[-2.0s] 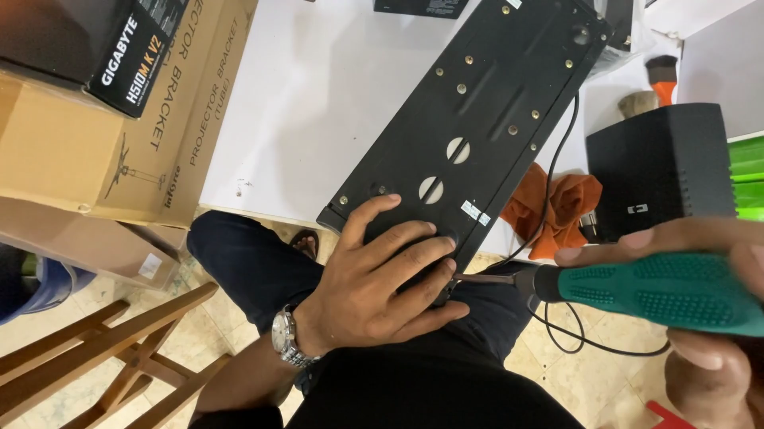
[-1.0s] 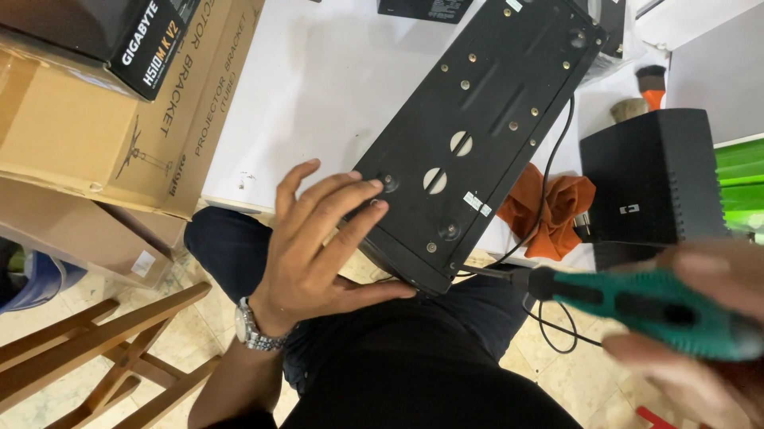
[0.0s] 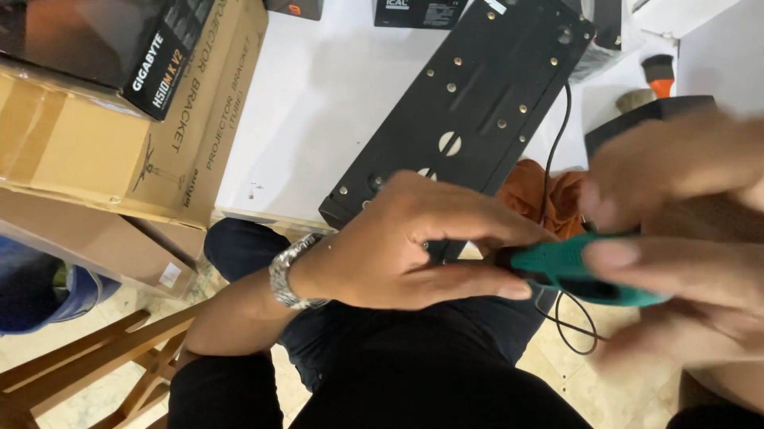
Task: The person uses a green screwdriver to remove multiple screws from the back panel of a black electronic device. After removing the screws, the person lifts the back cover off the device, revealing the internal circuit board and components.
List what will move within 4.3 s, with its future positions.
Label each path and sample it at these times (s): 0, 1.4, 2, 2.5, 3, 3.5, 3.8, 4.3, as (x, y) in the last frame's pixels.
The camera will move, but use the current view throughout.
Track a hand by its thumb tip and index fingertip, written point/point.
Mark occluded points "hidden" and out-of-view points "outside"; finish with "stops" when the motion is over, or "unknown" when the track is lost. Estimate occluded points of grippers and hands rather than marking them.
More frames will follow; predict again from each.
green screwdriver: (567, 265) (537, 233) (545, 241) (559, 243) (571, 230) (585, 219) (739, 96) (708, 69)
left hand: (520, 298)/(546, 247) (533, 288)/(524, 259) (458, 295)/(469, 237) (448, 260)/(435, 253) (453, 264)/(439, 254) (456, 265)/(444, 247) (358, 140)/(351, 147) (269, 95)/(279, 96)
right hand: (588, 332)/(618, 238) (542, 271)/(585, 201) (573, 315)/(612, 226) (606, 277)/(647, 217) (627, 290)/(667, 182) (630, 249)/(726, 122) outside (727, 64)/outside

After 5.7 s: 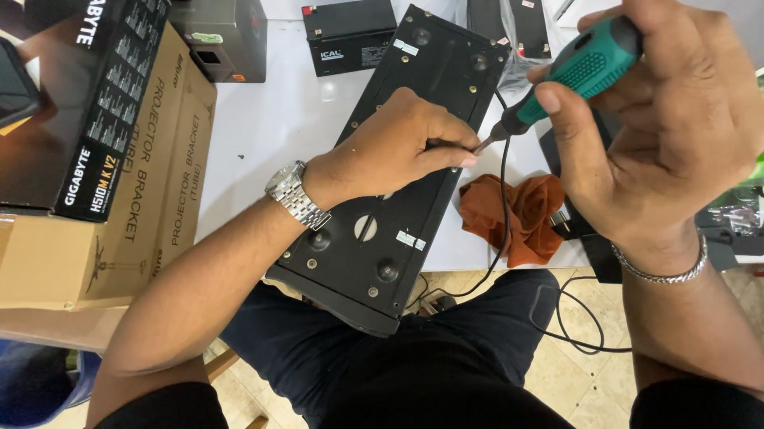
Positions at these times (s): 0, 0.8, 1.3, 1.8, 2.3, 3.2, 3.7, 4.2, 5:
green screwdriver: (556, 88) (545, 75) (528, 130) (544, 108) (532, 98) (646, 69) (539, 94) (461, 76) (286, 215)
small metal screw: (456, 169) (456, 169) hidden hidden hidden (474, 145) hidden hidden (119, 198)
left hand: (474, 162)/(479, 156) (524, 150)/(535, 104) (539, 179)/(505, 153) (536, 171)/(519, 137) (537, 171)/(515, 148) (464, 142)/(454, 150) (245, 177)/(250, 182) (269, 170)/(270, 159) (315, 302)/(289, 246)
right hand: (540, 82)/outside (504, 131)/outside (519, 163)/(557, 72) (536, 124)/(575, 35) (557, 122)/(591, 29) (648, 90)/outside (575, 86)/(573, 49) (484, 81)/outside (313, 235)/(300, 137)

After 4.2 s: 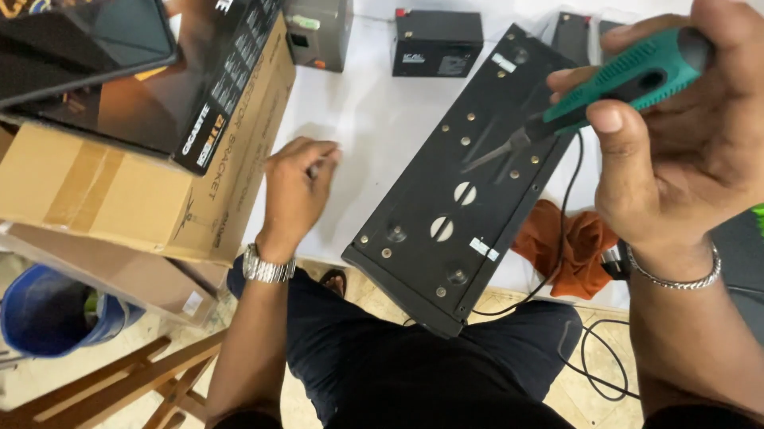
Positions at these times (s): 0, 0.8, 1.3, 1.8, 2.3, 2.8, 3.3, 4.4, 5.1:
green screwdriver: (591, 100) (405, 202) (414, 208) (381, 164) (399, 188) (369, 191) (378, 193) (405, 177) (608, 106)
left hand: (338, 159)/(340, 148) (376, 292)/(368, 233) (372, 295)/(369, 224) (382, 233)/(391, 187) (412, 242)/(400, 203) (401, 248)/(375, 206) (404, 245)/(384, 196) (380, 247)/(385, 239) (314, 166)/(320, 164)
right hand: (610, 109)/(706, 14) (419, 225)/(455, 131) (391, 229)/(465, 147) (353, 183)/(384, 126) (413, 209)/(413, 124) (377, 232)/(392, 158) (393, 253)/(397, 156) (412, 220)/(414, 140) (609, 113)/(692, 49)

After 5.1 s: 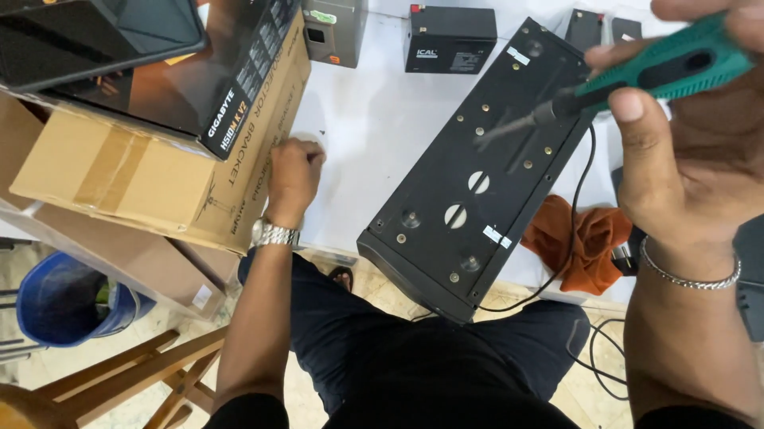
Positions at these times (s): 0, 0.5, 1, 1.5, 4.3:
green screwdriver: (627, 81) (648, 72) (585, 39) (571, 37) hidden
left hand: (322, 155)/(329, 154) (326, 139)/(326, 121) (461, 169)/(468, 113) (459, 171)/(467, 120) (550, 42)/(533, 23)
right hand: (627, 91)/(717, 18) (660, 68)/(657, 37) (586, 33)/outside (568, 33)/outside unknown

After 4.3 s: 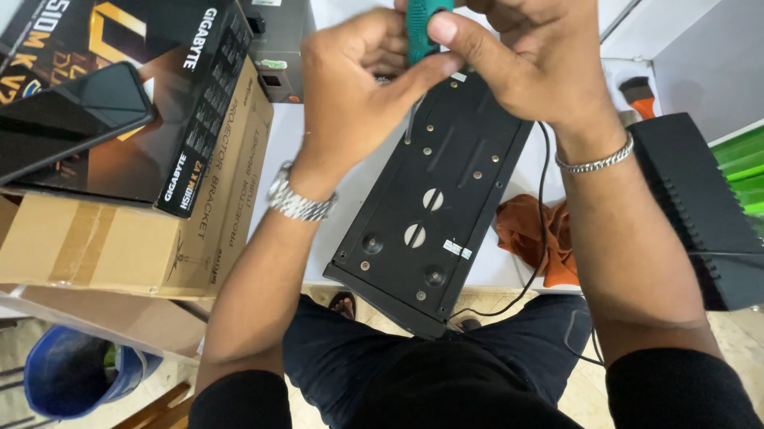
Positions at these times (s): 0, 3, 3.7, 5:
green screwdriver: hidden (422, 33) (453, 48) (558, 207)
left hand: (453, 62)/(437, 47) (458, 76)/(417, 70) (402, 148)/(410, 136) (283, 181)/(290, 179)

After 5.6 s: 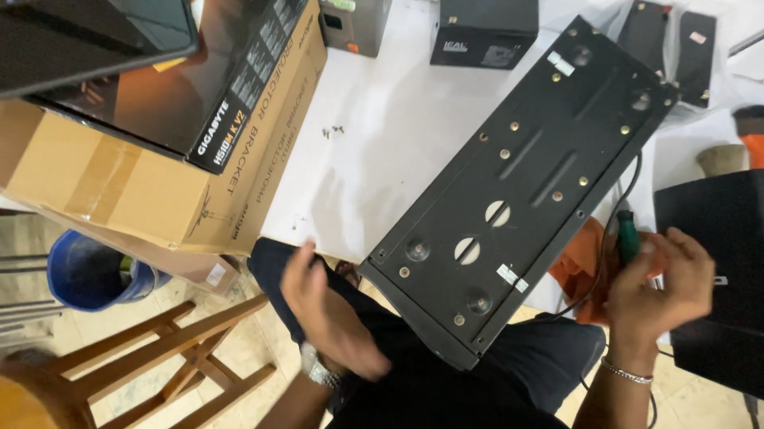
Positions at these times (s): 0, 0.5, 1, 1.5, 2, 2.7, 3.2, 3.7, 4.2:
green screwdriver: (627, 232) (627, 232) (627, 232) (627, 232) (631, 263) outside outside outside outside
long black electronic device: (521, 191) (547, 183) (535, 177) (530, 219) stops
left hand: (378, 368)/(316, 273) (498, 319)/(443, 267) (442, 292)/(372, 203) (407, 293)/(416, 297) (675, 336)/(655, 319) (679, 303)/(690, 158) (659, 307)/(692, 174) (686, 305)/(697, 168) (687, 307)/(694, 164)
right hand: (659, 241)/(649, 233) (686, 149)/(654, 113) (673, 203)/(679, 170) (600, 307)/(658, 276) (644, 292)/(671, 276) outside outside outside outside

